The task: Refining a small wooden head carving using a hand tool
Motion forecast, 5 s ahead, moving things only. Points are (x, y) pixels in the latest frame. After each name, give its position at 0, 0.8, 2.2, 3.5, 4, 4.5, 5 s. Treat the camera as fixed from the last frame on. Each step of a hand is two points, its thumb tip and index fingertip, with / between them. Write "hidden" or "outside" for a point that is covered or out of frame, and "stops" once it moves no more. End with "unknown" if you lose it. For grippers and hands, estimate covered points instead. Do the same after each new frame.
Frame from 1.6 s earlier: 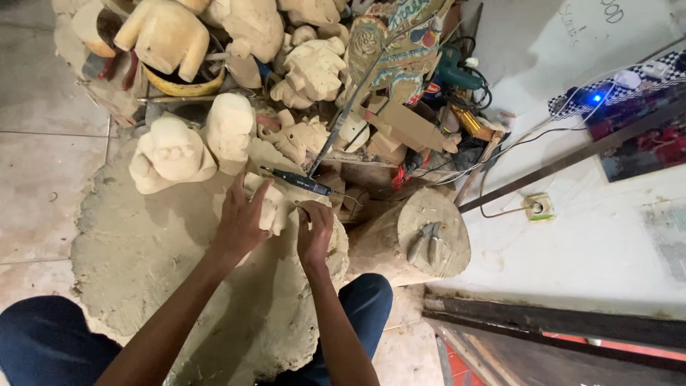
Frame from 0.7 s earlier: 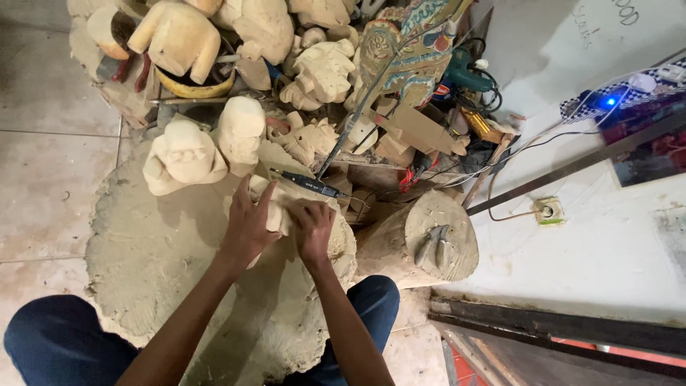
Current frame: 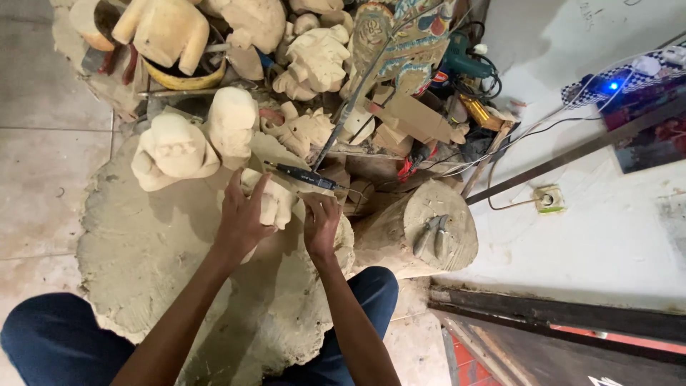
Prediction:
small pale wooden figure carving: (270, 204) (268, 206) (269, 204) (265, 191) stops
small folded piece of sandpaper: hidden (299, 210) hidden hidden hidden hidden (281, 215)
left hand: (278, 229)/(268, 172) (279, 229)/(270, 170) (274, 247)/(256, 189) (263, 232)/(243, 184) (270, 242)/(257, 190) (265, 242)/(252, 192) (266, 238)/(250, 190)
right hand: (306, 201)/(301, 199) (299, 203)/(296, 202) (274, 219)/(266, 215) (268, 210)/(267, 209) (270, 218)/(271, 215) (257, 226)/(253, 219) (265, 219)/(264, 217)

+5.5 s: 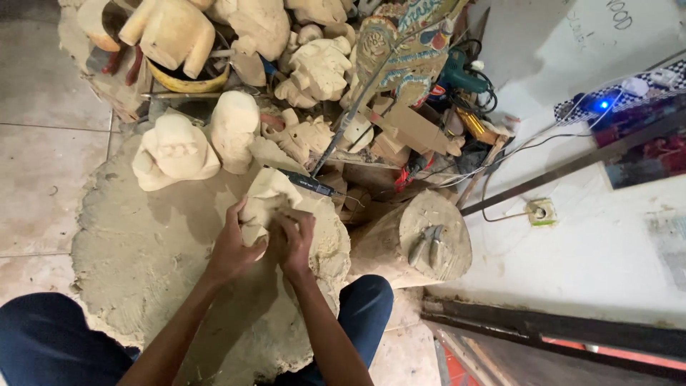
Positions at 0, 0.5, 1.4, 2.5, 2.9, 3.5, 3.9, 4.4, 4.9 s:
left hand: (267, 242)/(244, 197) (267, 241)/(245, 195) (249, 245)/(248, 192) (266, 229)/(260, 177) (268, 225)/(262, 174) (267, 231)/(264, 177) (270, 231)/(264, 169) (272, 234)/(271, 171) (273, 228)/(270, 168)
right hand: (275, 217)/(273, 220) (286, 214)/(280, 210) (286, 201)/(284, 195) (281, 208)/(273, 197) (284, 208)/(277, 199) (268, 200)/(259, 198) (290, 198)/(279, 196) (293, 197)/(282, 205) (292, 206)/(282, 204)

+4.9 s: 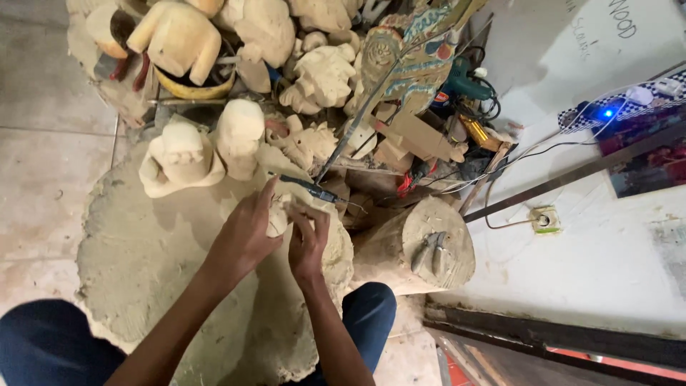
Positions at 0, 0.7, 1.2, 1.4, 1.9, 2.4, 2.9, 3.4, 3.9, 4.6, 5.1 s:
left hand: (276, 235)/(275, 175) (278, 234)/(273, 174) (278, 236)/(275, 171) (278, 242)/(278, 177) (279, 236)/(269, 179) (282, 239)/(279, 196) stops
right hand: (295, 213)/(286, 211) (298, 212)/(289, 208) (292, 215)/(285, 212) (294, 212)/(282, 212) (304, 216)/(298, 210) (296, 217)/(289, 211) (295, 221)/(285, 219) (296, 227)/(287, 226) (298, 224)/(290, 219) (298, 220)/(289, 212) (297, 213)/(288, 205)

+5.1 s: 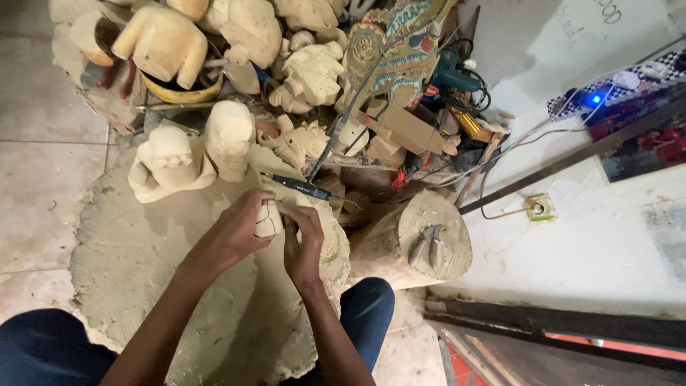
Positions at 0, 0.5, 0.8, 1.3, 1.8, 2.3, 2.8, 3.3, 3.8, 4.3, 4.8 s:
small folded piece of sandpaper: hidden (285, 210) (294, 209) (289, 216) hidden hidden hidden hidden hidden (293, 209) (300, 209)
left hand: (272, 237)/(273, 197) (274, 234)/(271, 197) (275, 235)/(274, 195) (278, 237)/(276, 198) (275, 233)/(270, 193) (271, 235)/(262, 195) (275, 237)/(265, 197) (278, 237)/(265, 197) (274, 235)/(261, 194) (280, 229)/(275, 187) (286, 233)/(276, 195)
right hand: (289, 211)/(279, 204) (291, 209)/(282, 200) (298, 210)/(291, 202) (293, 219)/(290, 213) (297, 212)/(292, 207) (290, 214)/(283, 209) (278, 209)/(273, 208) (294, 204)/(286, 208) (301, 201)/(298, 203) (302, 213)/(297, 203) (305, 210)/(295, 205)

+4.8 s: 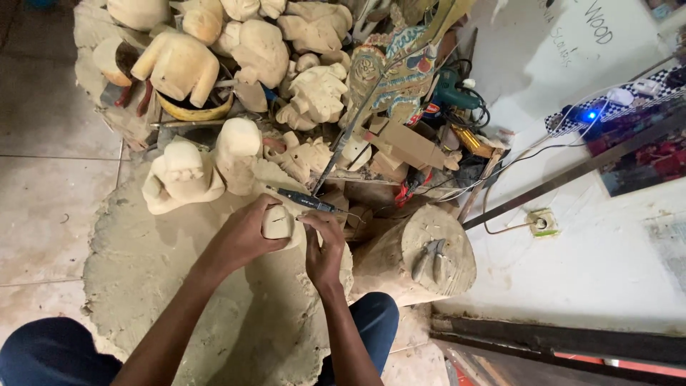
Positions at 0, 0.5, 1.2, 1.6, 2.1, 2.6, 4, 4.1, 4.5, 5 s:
left hand: (291, 243)/(282, 206) (292, 237)/(282, 201) (293, 245)/(280, 206) (294, 244)/(279, 206) (293, 244)/(278, 205) (293, 247)/(278, 204) (290, 238)/(264, 205) (288, 238)/(265, 202) (291, 237)/(266, 204) (290, 250)/(273, 206)
right hand: (309, 220)/(300, 215) (311, 217)/(308, 215) (304, 222)/(299, 221) (303, 229)/(298, 227) (303, 230)/(295, 232) (295, 233)/(288, 233) (295, 223)/(287, 222) (290, 228)/(282, 228) (299, 224)/(293, 224) (302, 215)/(295, 215)

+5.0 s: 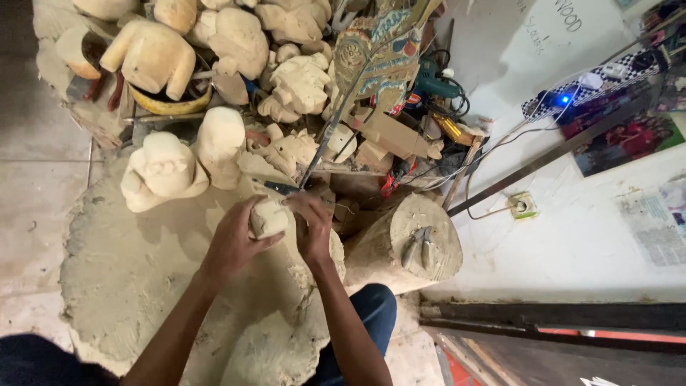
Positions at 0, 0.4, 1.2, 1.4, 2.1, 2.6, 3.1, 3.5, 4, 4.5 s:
small pale wooden figure carving: (269, 220) (271, 220) (270, 221) (269, 222) (269, 220) (271, 218) (277, 213) (270, 227) (256, 236) (261, 237)
small folded piece of sandpaper: hidden hidden hidden hidden hidden (316, 215) (297, 210) hidden hidden hidden
left hand: (281, 241)/(262, 197) (282, 245)/(265, 199) (279, 244)/(266, 197) (279, 246)/(265, 199) (279, 241)/(266, 197) (271, 238)/(274, 191) (290, 233)/(272, 186) (286, 235)/(278, 189) (274, 236)/(265, 192) (279, 232)/(271, 192)
right hand: (292, 205)/(285, 205) (291, 204)/(279, 203) (296, 216)/(289, 214) (295, 220)/(289, 217) (296, 217)/(290, 215) (314, 215)/(306, 209) (299, 213)/(296, 210) (311, 210)/(307, 210) (278, 215)/(273, 214) (291, 215)/(283, 213)

